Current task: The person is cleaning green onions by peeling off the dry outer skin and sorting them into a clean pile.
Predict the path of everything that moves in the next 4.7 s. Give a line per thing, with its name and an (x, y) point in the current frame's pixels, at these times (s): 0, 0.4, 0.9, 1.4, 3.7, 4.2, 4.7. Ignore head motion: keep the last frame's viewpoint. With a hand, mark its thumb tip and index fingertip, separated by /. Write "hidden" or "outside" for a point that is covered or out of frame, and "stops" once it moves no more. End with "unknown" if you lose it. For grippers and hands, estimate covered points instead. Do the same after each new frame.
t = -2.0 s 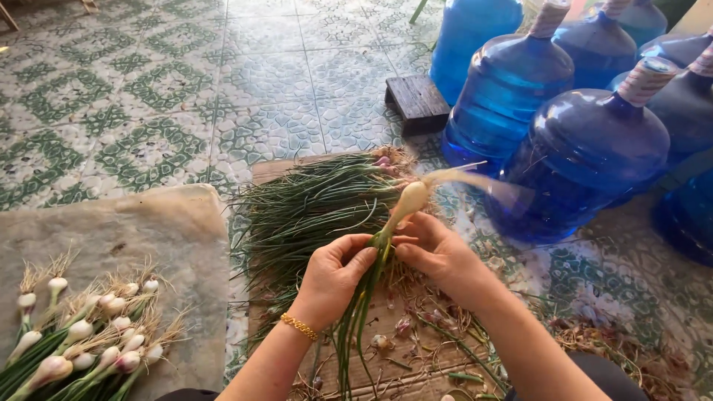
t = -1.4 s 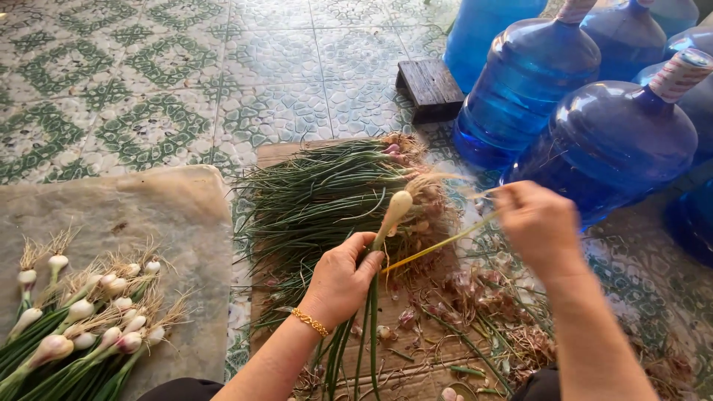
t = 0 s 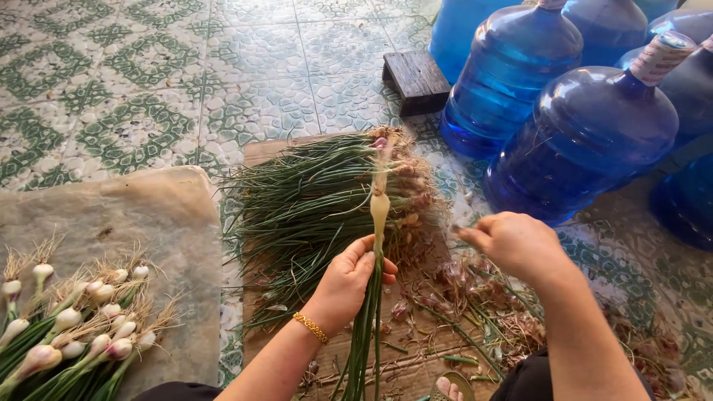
green onion with slim white bulb: (375, 265) (373, 266) (375, 269) (376, 268) (74, 344) stops
green onion with large pinkish bulb: hidden hidden hidden hidden (367, 223) (383, 199) (397, 227)
left hand: (374, 256)/(386, 238) (374, 254)/(376, 225) (383, 261)/(383, 227) (390, 267)/(394, 223) (74, 305)/(69, 272) (330, 204)/(340, 166) (401, 235)/(399, 223)
right hand: (459, 235)/(479, 248) (403, 245)/(420, 258) (406, 241)/(402, 231) (435, 205)/(428, 212) (424, 221)/(430, 201) (475, 197)/(468, 151) (441, 239)/(432, 193)

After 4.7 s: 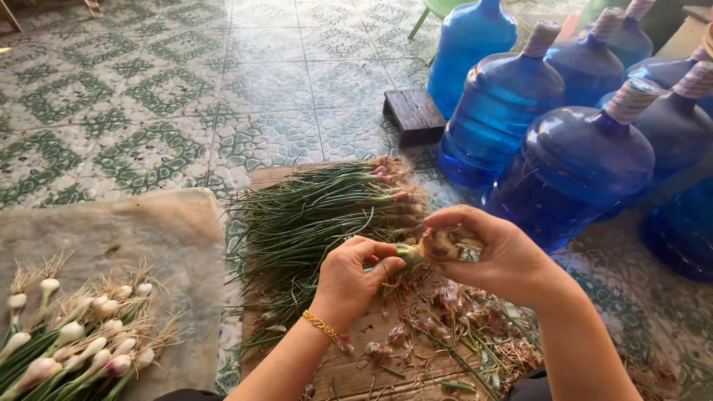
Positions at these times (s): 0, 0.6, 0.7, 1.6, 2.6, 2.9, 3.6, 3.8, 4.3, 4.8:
green onion with large pinkish bulb: (396, 258) (397, 235) (404, 229) (391, 271) (373, 267) (373, 265) (369, 272) (362, 266) (357, 254) (334, 246)
left hand: (400, 266)/(398, 255) (346, 235)/(345, 238) (371, 275)/(374, 276) (393, 271)/(395, 250) (380, 257)/(373, 244) (376, 260)/(375, 246) (367, 248)/(371, 243) (357, 241)/(359, 234) (346, 230)/(344, 216) (321, 218)/(323, 200)
right hand: (439, 272)/(430, 226) (482, 222)/(483, 180) (498, 213)/(505, 169) (445, 216)/(447, 160) (421, 236)/(413, 223) (404, 230)/(397, 238) (377, 257)/(384, 248) (376, 268)/(376, 250) (365, 268)/(366, 260) (375, 263)/(364, 275)

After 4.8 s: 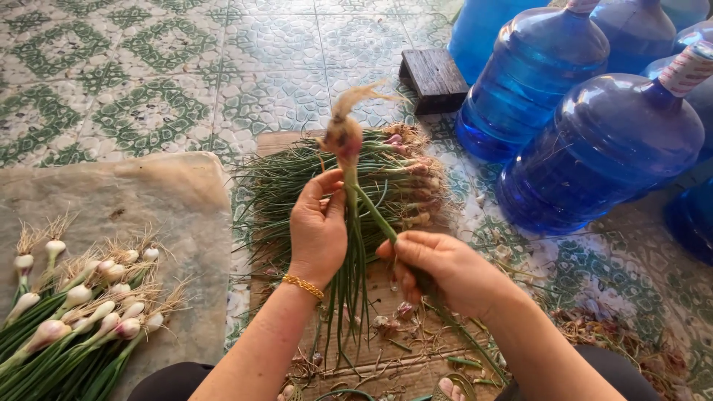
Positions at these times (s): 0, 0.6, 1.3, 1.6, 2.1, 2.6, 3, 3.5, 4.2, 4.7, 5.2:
green onion with large pinkish bulb: (354, 223) (387, 242) (394, 249) (396, 252) (390, 255) (357, 256) (325, 229) (354, 215) (297, 171) (303, 173) (304, 175)
left hand: (341, 192)/(344, 173) (379, 214)/(377, 210) (397, 225)/(400, 219) (404, 228)/(408, 211) (413, 251)/(408, 217) (384, 218)/(389, 208) (323, 180)/(341, 166) (347, 183)/(328, 142) (250, 138)/(224, 110) (257, 147)/(236, 121) (253, 147)/(232, 120)
right hand: (398, 243)/(385, 255) (392, 223)/(396, 202) (456, 194)/(444, 196) (460, 196)/(457, 195) (427, 213)/(419, 210) (477, 214)/(468, 220) (494, 233)/(504, 245) (386, 225)/(373, 208) (387, 282)/(386, 265) (386, 271)/(384, 269) (377, 272)/(380, 265)

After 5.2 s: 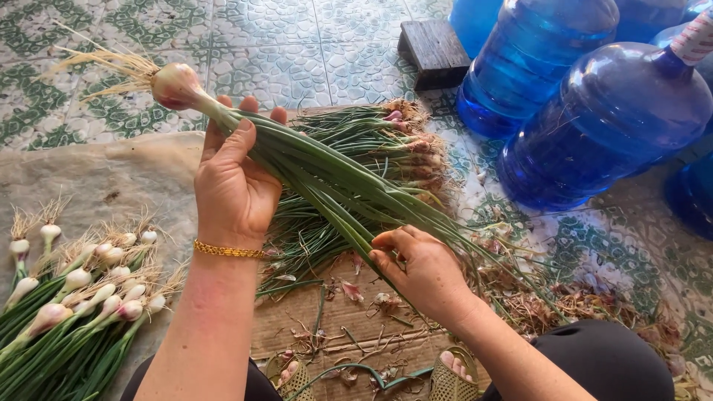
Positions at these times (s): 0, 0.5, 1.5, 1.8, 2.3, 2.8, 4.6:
green onion with large pinkish bulb: (299, 156) (289, 151) (218, 170) (226, 179) (206, 180) (229, 169) (11, 334)
left hand: (244, 126)/(221, 98) (238, 123)/(207, 93) (130, 107)/(129, 67) (117, 109)/(115, 64) (101, 111)/(102, 61) (129, 107)/(121, 63) (39, 353)/(21, 303)
right hand: (375, 254)/(379, 247) (381, 255)/(376, 252) (440, 231)/(429, 194) (397, 258)/(382, 250) (407, 244)/(386, 254) (420, 236)/(406, 249) (438, 195)/(435, 196)

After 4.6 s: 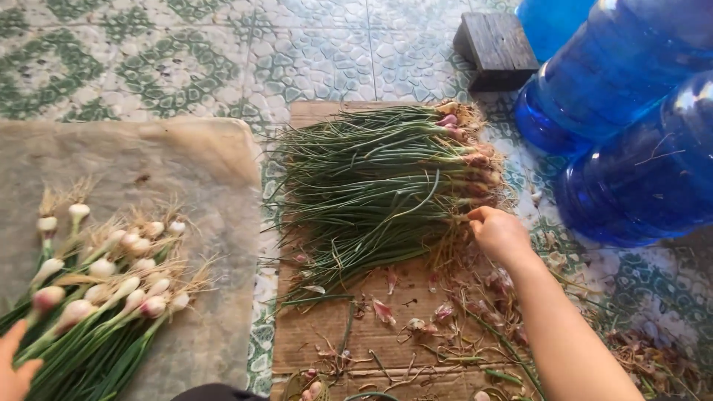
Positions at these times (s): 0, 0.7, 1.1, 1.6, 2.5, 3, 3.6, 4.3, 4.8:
green onion with large pinkish bulb: (17, 340) hidden hidden outside stops
green onion with plump cream bulb: hidden (371, 240) (404, 274) (423, 251) (410, 281) (407, 281) (393, 268) (411, 301) (443, 298)
left hand: (45, 358)/(27, 307) (309, 274)/(313, 220) (453, 294)/(471, 243) (428, 270)/(427, 224) (435, 252)/(428, 215) (421, 252)/(419, 217) (402, 236)/(399, 210) (429, 276)/(427, 227) (458, 278)/(468, 261)
right hand: (476, 222)/(472, 220) (446, 251)/(445, 245) (518, 288)/(503, 276) (482, 255)/(467, 254) (436, 277)/(441, 268) (425, 291)/(428, 276) (531, 397)/(539, 389) (475, 254)/(469, 257) (490, 266)/(479, 267)

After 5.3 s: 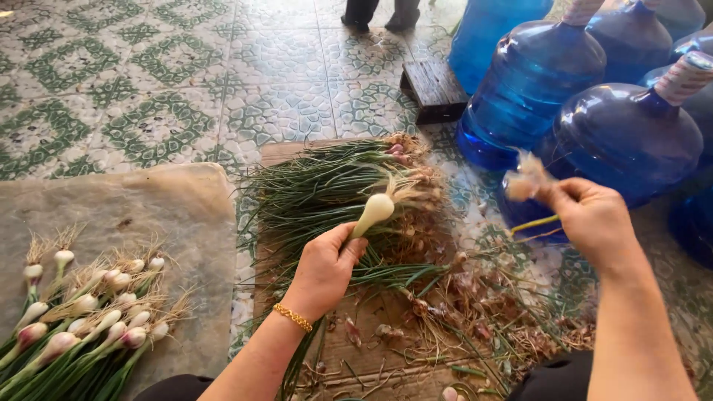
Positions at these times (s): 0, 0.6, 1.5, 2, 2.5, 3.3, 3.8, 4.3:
green onion with plump cream bulb: (331, 273) (271, 211) (212, 206) (221, 205) (222, 209) (176, 209) (70, 303) (9, 358)
thin green onion with small reddish bulb: (384, 277) (384, 277) (384, 277) (384, 277) (384, 277) (384, 277) (384, 277) (396, 257)
left hand: (361, 243)/(367, 232) (222, 155)/(243, 136) (103, 151)/(115, 117) (105, 154)/(118, 122) (109, 157)/(119, 128) (37, 161)/(48, 132) unknown
right hand: (542, 189)/(540, 196) (440, 234)/(438, 220) (373, 295)/(374, 282) (376, 276)/(374, 264) (372, 278)/(368, 269) (499, 199)/(496, 198) (512, 256)/(522, 243) (437, 250)/(438, 269)

